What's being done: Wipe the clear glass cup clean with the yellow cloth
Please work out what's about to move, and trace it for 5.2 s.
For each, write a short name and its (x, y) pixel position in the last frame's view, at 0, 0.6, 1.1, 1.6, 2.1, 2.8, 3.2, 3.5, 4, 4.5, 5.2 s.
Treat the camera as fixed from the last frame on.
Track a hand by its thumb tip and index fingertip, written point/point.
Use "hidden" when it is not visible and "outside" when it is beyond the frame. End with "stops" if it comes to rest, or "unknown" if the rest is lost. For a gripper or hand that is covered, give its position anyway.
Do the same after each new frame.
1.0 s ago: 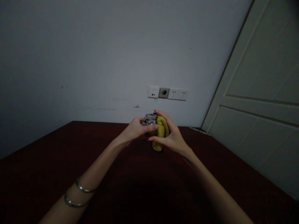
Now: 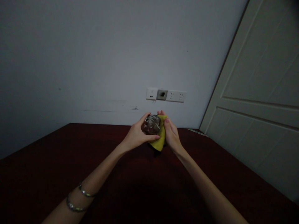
clear glass cup: (152, 125) (154, 130) (152, 131) (149, 131) (146, 130) (153, 128) (149, 124) (149, 124) (149, 127) (150, 129) (147, 131)
yellow cloth: (161, 136) (162, 136) (161, 134) (158, 129) (155, 129) (163, 134) (159, 131) (158, 131) (159, 133) (159, 134) (155, 128)
left hand: (160, 137)/(152, 113) (160, 142)/(156, 115) (159, 142)/(157, 116) (158, 140)/(157, 119) (157, 139)/(154, 117) (161, 139)/(154, 117) (158, 130)/(153, 118) (157, 128)/(155, 123) (155, 141)/(152, 124) (157, 143)/(155, 123) (156, 142)/(156, 125)
right hand: (165, 119)/(160, 110) (163, 122)/(157, 111) (158, 124)/(154, 115) (153, 129)/(149, 118) (151, 130)/(148, 121) (161, 121)/(159, 114) (151, 134)/(154, 112) (146, 139)/(154, 112) (152, 129)/(154, 114) (158, 123)/(155, 113) (153, 130)/(149, 118)

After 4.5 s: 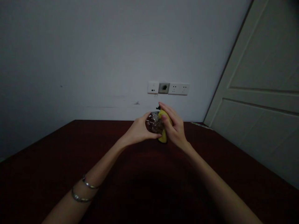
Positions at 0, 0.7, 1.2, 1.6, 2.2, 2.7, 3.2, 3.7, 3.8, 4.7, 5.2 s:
yellow cloth: (163, 127) (159, 121) (160, 122) (165, 127) (166, 126) (166, 125) (160, 121) (159, 121) (164, 124) stops
left hand: (161, 136)/(159, 116) (160, 135)/(159, 118) (161, 137)/(160, 118) (161, 137)/(161, 117) (160, 137)/(160, 115) (163, 136)/(160, 115) (157, 131)/(156, 114) (157, 132)/(157, 114) (158, 133)/(157, 113) (161, 129)/(159, 116) (160, 128)/(160, 119)
right hand: (162, 116)/(158, 105) (157, 123)/(152, 111) (157, 122)/(152, 111) (161, 116)/(156, 108) (162, 115)/(158, 107) (163, 115)/(159, 106) (156, 122)/(152, 111) (156, 123)/(151, 111) (158, 119)/(153, 109) (161, 117)/(156, 108) (165, 112)/(160, 105)

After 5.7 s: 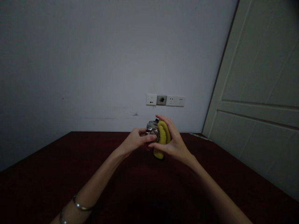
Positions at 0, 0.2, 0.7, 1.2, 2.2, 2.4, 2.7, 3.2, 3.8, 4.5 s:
clear glass cup: (152, 130) (154, 130) (152, 132) (153, 133) (150, 135) (152, 138) (149, 140) (147, 136) (153, 133) (151, 130)
left hand: (157, 136)/(156, 138) (154, 141)/(156, 138) (156, 148)/(153, 126) (157, 148)/(154, 123) (159, 149)/(156, 123) (159, 151)/(156, 124) (158, 151)/(156, 130) (160, 147)/(158, 127) (162, 146)/(160, 127) (157, 139)/(158, 129)
right hand: (149, 146)/(156, 116) (152, 142)/(159, 115) (154, 134)/(156, 117) (160, 130)/(154, 121) (157, 133)/(151, 124) (158, 130)/(154, 123) (153, 138)/(150, 134) (154, 139)/(150, 134) (160, 133)/(158, 128) (158, 134)/(156, 130)

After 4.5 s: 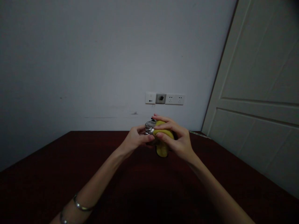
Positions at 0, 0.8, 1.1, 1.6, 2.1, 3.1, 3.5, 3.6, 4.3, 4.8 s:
clear glass cup: (150, 129) (149, 133) (150, 134) (152, 136) (152, 133) (152, 132) (151, 132) (150, 133) (153, 136) (154, 138)
left hand: (156, 138)/(157, 128) (159, 144)/(155, 132) (160, 145)/(157, 132) (163, 148)/(160, 130) (156, 134)/(157, 134) (157, 148)/(154, 124) (162, 149)/(155, 122) (162, 149)/(155, 121) (163, 152)/(157, 124) (163, 154)/(160, 126)
right hand: (157, 134)/(155, 130) (156, 133)/(152, 130) (155, 132)/(152, 129) (158, 129)/(156, 127) (149, 152)/(156, 114) (151, 131)/(155, 115) (162, 130)/(154, 123) (160, 132)/(153, 125) (160, 125)/(154, 122) (160, 127)/(154, 123)

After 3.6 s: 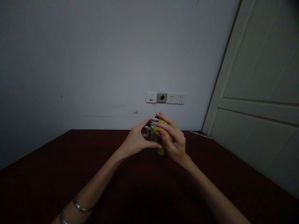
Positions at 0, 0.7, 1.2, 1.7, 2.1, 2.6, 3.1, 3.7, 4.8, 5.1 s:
clear glass cup: (151, 132) (154, 135) (154, 137) (151, 136) (151, 134) (156, 136) (156, 135) (156, 131) (153, 132) (152, 133)
yellow cloth: (162, 137) (165, 140) (166, 141) (164, 139) (163, 139) (167, 138) stops
left hand: (163, 148)/(156, 121) (163, 151)/(158, 123) (163, 153)/(160, 126) (163, 148)/(159, 130) (163, 147)/(158, 127) (163, 151)/(163, 126) (162, 150)/(162, 126) (163, 144)/(162, 126) (163, 153)/(154, 117) (161, 149)/(155, 119)
right hand: (161, 131)/(154, 124) (161, 124)/(155, 121) (161, 126)/(155, 122) (156, 134)/(150, 128) (157, 131)/(152, 126) (161, 132)/(157, 125) (162, 130)/(158, 123) (153, 155)/(160, 111) (158, 139)/(160, 109) (163, 136)/(158, 113)

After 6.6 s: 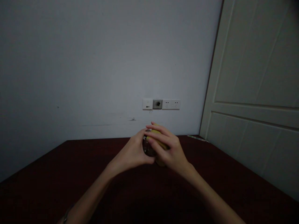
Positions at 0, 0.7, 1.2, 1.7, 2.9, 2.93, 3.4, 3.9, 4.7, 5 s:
clear glass cup: (148, 146) (148, 143) (149, 142) (150, 141) (152, 138) (152, 138) (152, 137) (149, 138) (150, 143) (153, 144)
yellow cloth: (159, 143) (159, 146) (162, 145) (164, 145) (163, 144) (164, 144) (163, 144) (161, 148) (161, 154) (165, 154)
left hand: (156, 157)/(157, 134) (156, 154)/(155, 130) (160, 158)/(157, 130) (160, 158)/(155, 127) (162, 147)/(158, 136) (162, 147)/(158, 136) (158, 160)/(154, 129) (159, 157)/(152, 128) (160, 160)/(155, 129) (160, 158)/(155, 125)
right hand: (151, 140)/(144, 133) (154, 138)/(148, 131) (159, 140)/(154, 132) (160, 144)/(157, 134) (149, 157)/(157, 122) (149, 156)/(157, 122) (151, 148)/(156, 119) (154, 140)/(154, 121) (157, 143)/(148, 134) (159, 130)/(151, 126)

